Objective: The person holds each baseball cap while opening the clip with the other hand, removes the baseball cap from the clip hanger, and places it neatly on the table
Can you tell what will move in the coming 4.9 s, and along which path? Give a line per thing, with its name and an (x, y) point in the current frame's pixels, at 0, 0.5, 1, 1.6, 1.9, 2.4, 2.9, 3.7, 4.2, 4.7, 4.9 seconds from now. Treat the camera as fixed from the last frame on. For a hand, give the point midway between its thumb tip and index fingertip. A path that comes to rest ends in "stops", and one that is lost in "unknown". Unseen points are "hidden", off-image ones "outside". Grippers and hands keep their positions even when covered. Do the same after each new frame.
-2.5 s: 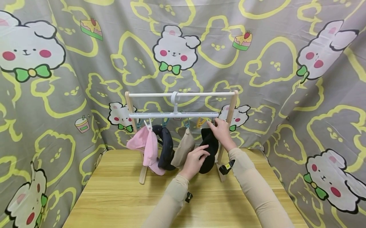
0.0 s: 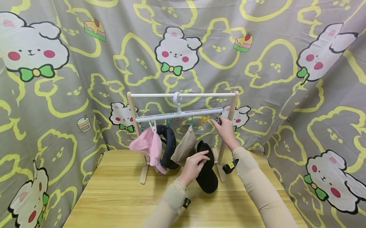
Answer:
black baseball cap: (206, 168) (204, 172) (201, 175) (198, 178) (195, 179) (192, 179) (188, 180) (182, 185) (177, 189) (168, 197) (166, 198)
left hand: (208, 161) (205, 167) (202, 169) (196, 172) (193, 173) (188, 175) (183, 172) (174, 179) (166, 183) (158, 190) (155, 190)

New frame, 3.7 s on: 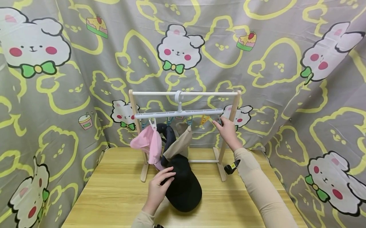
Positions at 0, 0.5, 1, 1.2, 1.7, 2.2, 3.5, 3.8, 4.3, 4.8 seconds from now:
black baseball cap: (182, 184) (177, 188) (168, 196) (166, 196) (163, 197) (156, 200) (140, 205) (137, 206) (126, 211) (125, 208)
left hand: (174, 177) (167, 182) (158, 188) (155, 189) (152, 191) (143, 195) (123, 203) (117, 205) (104, 208) (103, 206)

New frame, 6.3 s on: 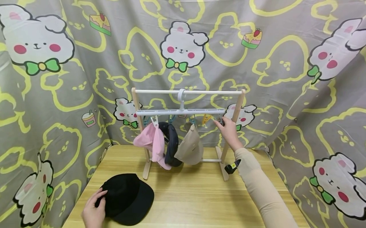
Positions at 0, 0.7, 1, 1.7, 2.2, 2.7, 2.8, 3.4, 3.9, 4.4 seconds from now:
left hand: (103, 196) (112, 196) (112, 196) (113, 195) (113, 195) (112, 190) (113, 187) (126, 177) (135, 171) (144, 167)

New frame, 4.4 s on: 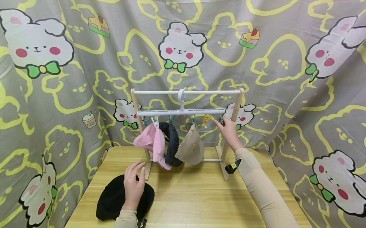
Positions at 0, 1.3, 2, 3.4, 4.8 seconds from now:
left hand: (143, 167) (159, 161) (167, 157) (183, 152) (193, 151)

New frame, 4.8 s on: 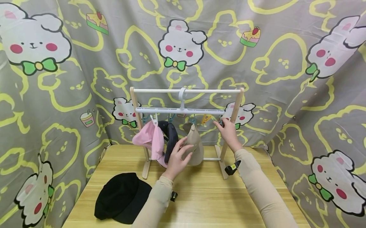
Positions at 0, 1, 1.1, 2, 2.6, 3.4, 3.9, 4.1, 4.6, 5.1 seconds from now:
right hand: (218, 124) (217, 124) (217, 124) (214, 130) (208, 133) (202, 129) (199, 125) (198, 123) (195, 122) (193, 123)

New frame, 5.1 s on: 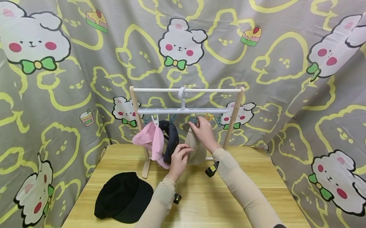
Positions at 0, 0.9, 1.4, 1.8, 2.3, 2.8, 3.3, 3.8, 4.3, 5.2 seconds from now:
beige baseball cap: (196, 147) (196, 148) (197, 148) (196, 148) (195, 148) (196, 151) (195, 152) (194, 154) (194, 158) (193, 167)
left hand: (191, 152) (191, 152) (195, 154) (197, 154) (194, 152) (194, 154) (193, 155) (192, 157) (191, 157) (189, 165)

